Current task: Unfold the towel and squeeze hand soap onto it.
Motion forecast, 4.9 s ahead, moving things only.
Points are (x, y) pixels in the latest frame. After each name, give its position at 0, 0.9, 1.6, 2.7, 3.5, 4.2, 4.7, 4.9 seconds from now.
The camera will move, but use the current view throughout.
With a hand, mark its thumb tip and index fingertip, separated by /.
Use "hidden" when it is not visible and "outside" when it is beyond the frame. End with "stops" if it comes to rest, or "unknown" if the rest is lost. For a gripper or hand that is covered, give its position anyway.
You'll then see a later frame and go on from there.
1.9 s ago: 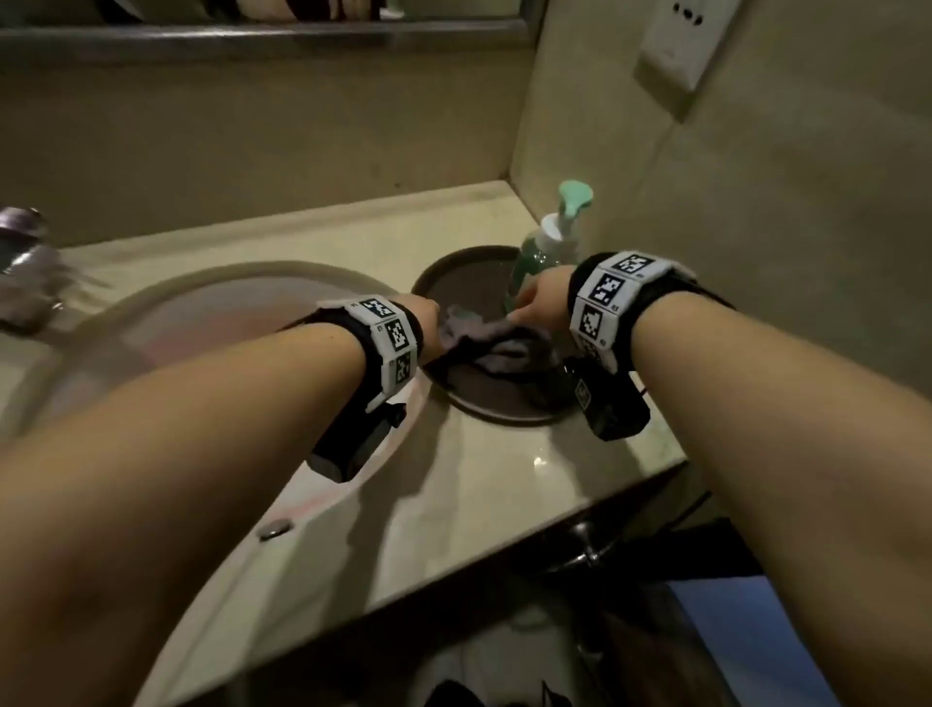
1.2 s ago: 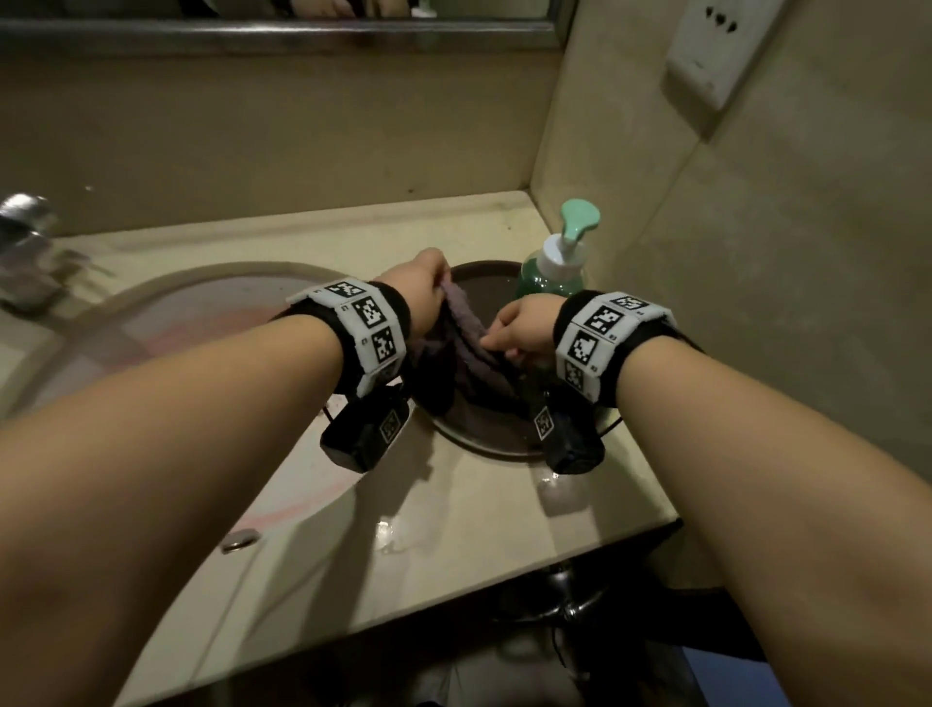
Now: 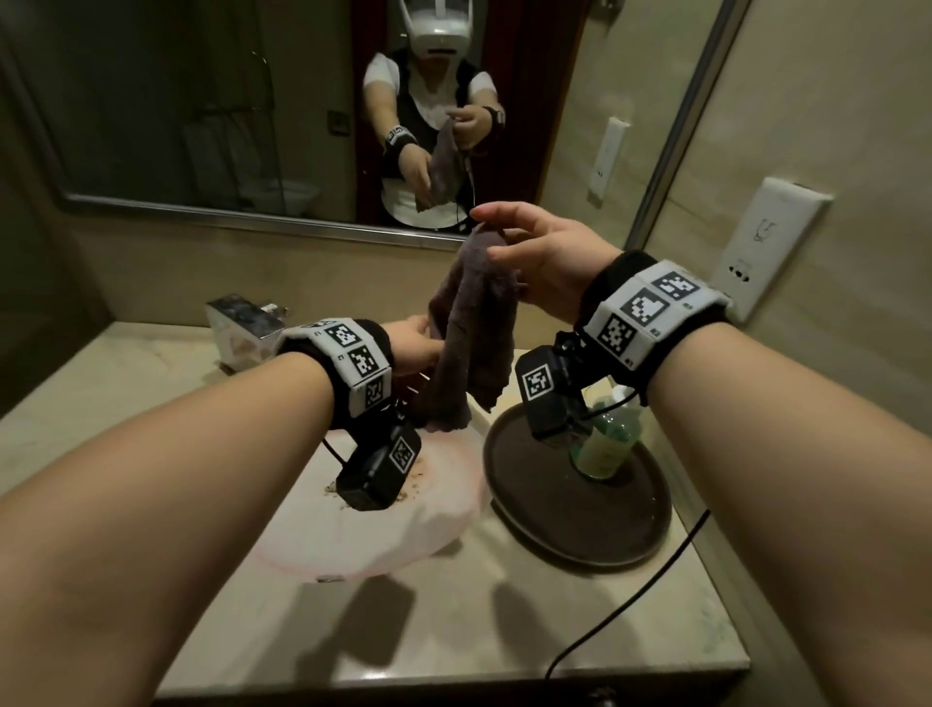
purple towel: (473, 328) (506, 337) (476, 334) (448, 318) (451, 306) (446, 316) (440, 308) (455, 329)
left hand: (461, 355)/(445, 329) (421, 350)/(421, 279) (393, 287)/(385, 286) (367, 238)/(354, 272) (400, 269)/(401, 263) (469, 254)/(482, 238) (409, 249)/(389, 224) (418, 254)/(380, 234)
right hand: (487, 263)/(470, 220) (561, 279)/(546, 255) (548, 284)/(542, 275) (524, 228)/(533, 286) (543, 300)/(542, 304) (485, 350)/(477, 316) (473, 304)/(454, 289) (472, 287)/(450, 259)

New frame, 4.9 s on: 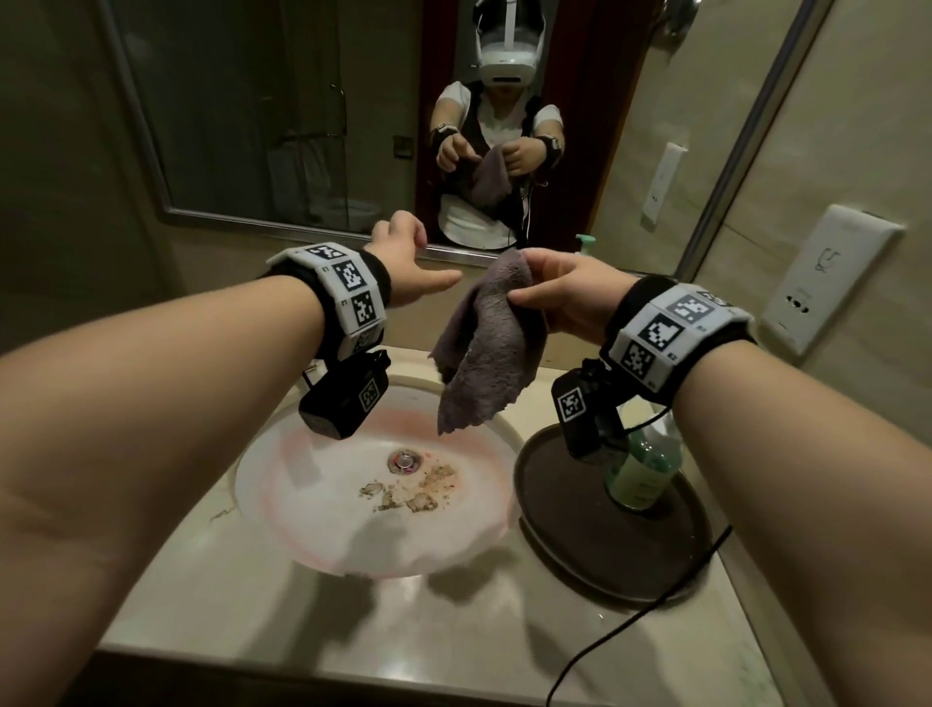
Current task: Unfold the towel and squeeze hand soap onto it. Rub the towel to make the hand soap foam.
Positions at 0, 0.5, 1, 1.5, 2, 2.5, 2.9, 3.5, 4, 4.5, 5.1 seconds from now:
purple towel: (489, 343) (515, 316) (527, 317) (565, 361) (595, 411) (627, 432) (626, 419) (630, 422) (627, 424) (614, 418) (509, 362)
left hand: (459, 270)/(426, 250) (482, 306)/(487, 283) (487, 288)/(490, 282) (521, 314)/(535, 366) (583, 371)/(609, 397) (614, 411)/(627, 407) (614, 399)/(629, 391) (621, 404)/(638, 396) (617, 406)/(633, 397) (601, 398)/(616, 387) (487, 327)/(521, 348)
right hand: (508, 303)/(488, 276) (533, 277)/(511, 252) (544, 255)/(545, 265) (567, 331)/(550, 307) (674, 353)/(658, 344) (673, 379)/(665, 393) (664, 405)/(674, 400) (669, 398)/(670, 403) (673, 399)/(671, 404) (659, 371)/(669, 389) (560, 351)/(530, 391)

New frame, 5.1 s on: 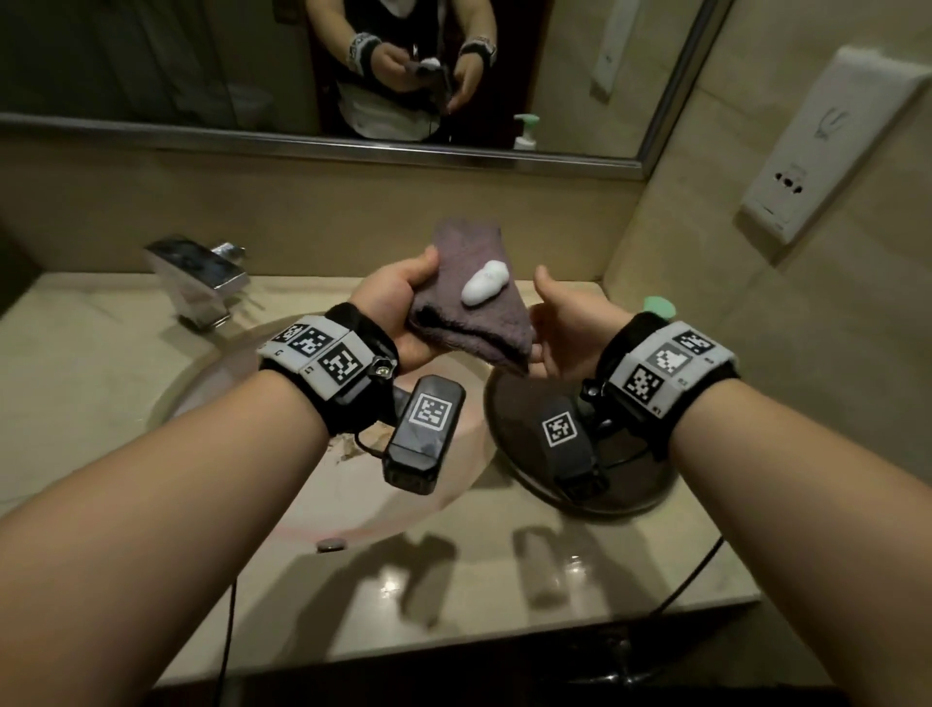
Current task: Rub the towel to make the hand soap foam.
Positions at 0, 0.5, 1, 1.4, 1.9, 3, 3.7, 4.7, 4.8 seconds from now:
purple towel: (472, 292) (411, 316) (418, 290) (414, 285) (409, 267) (380, 264) (378, 263) (360, 289) (366, 292)
left hand: (439, 249)/(484, 272) (373, 259)/(423, 294) (399, 261)/(441, 267) (417, 266)/(447, 266) (388, 267)/(428, 246) (360, 253)/(397, 239) (346, 244)/(377, 232) (346, 226)/(368, 242) (353, 229)/(382, 238)
right hand: (531, 270)/(501, 325) (439, 312)/(451, 276) (431, 272)/(443, 251) (416, 272)/(417, 256) (424, 290)/(422, 279) (390, 218)/(392, 207) (415, 241)/(414, 232) (422, 317)/(429, 253) (409, 308)/(415, 262)

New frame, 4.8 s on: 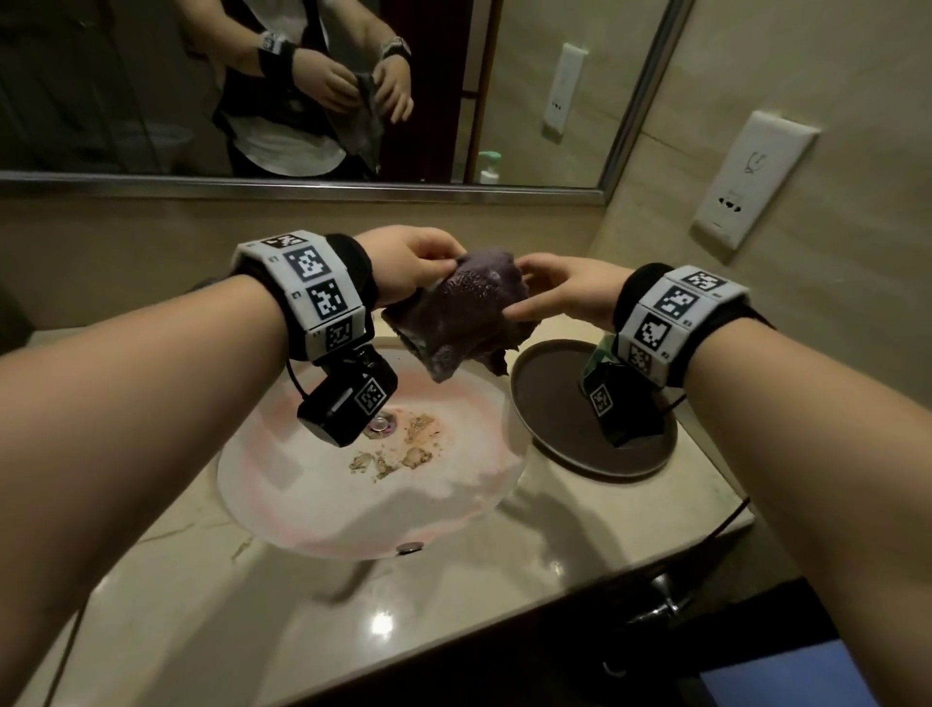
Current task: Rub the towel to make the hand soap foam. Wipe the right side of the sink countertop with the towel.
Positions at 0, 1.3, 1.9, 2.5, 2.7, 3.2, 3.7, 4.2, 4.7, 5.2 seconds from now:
purple towel: (463, 311) (578, 264) (590, 275) (545, 320) (544, 314) (552, 304) (553, 306) (563, 320) (551, 307) (538, 308)
left hand: (458, 261)/(475, 266) (563, 220)/(581, 202) (562, 255)/(578, 241) (518, 347)/(505, 315) (527, 349)/(504, 307) (519, 355)/(501, 307) (523, 351)/(500, 308) stops
right hand: (506, 319)/(492, 284) (601, 245)/(611, 239) (605, 255)/(612, 252) (564, 318)/(542, 304) (555, 325)/(535, 308) (556, 317)/(546, 299) (557, 317)/(544, 302) (573, 325)/(557, 315) (560, 314)/(545, 299) (551, 317)/(530, 303)

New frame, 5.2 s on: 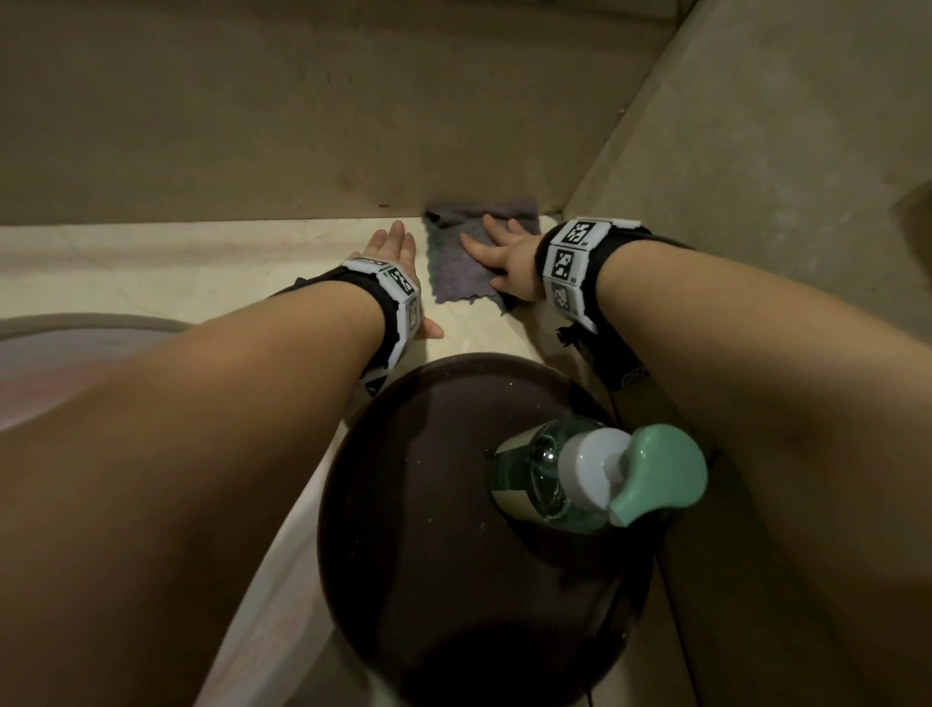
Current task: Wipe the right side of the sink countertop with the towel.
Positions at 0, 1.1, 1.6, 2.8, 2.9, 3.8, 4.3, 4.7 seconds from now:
purple towel: (478, 254) (514, 268) (488, 256) (443, 251) (418, 252) (515, 279) (503, 253) (460, 254)
left hand: (436, 333)/(402, 232) (440, 333)/(405, 232) (440, 332)/(404, 231) (445, 323)/(383, 239) (440, 322)/(375, 240) stops
right hand: (495, 280)/(467, 237) (548, 300)/(525, 268) (509, 281)/(486, 232) (458, 298)/(426, 231) (432, 299)/(402, 239) (529, 322)/(517, 251) (533, 283)/(520, 221) (474, 291)/(449, 237)

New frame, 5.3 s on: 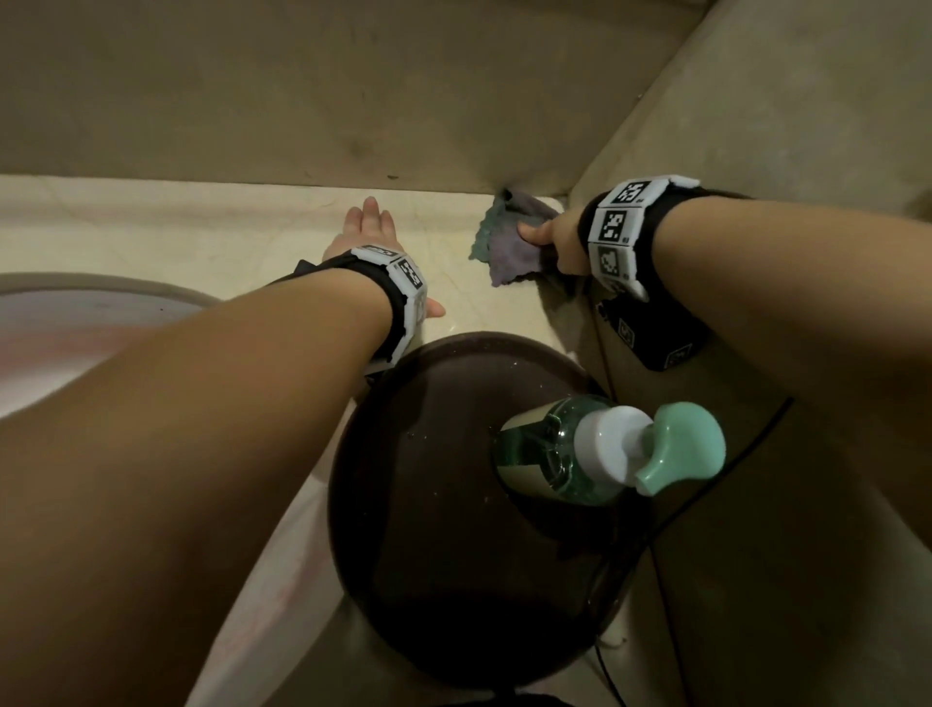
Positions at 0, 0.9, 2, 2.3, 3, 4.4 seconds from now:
purple towel: (517, 241) (593, 104) outside outside outside (622, 689)
left hand: (438, 307)/(384, 208) (528, 107)/(513, 46) unknown
right hand: (575, 276)/(516, 232) outside outside outside outside outside/(643, 649)

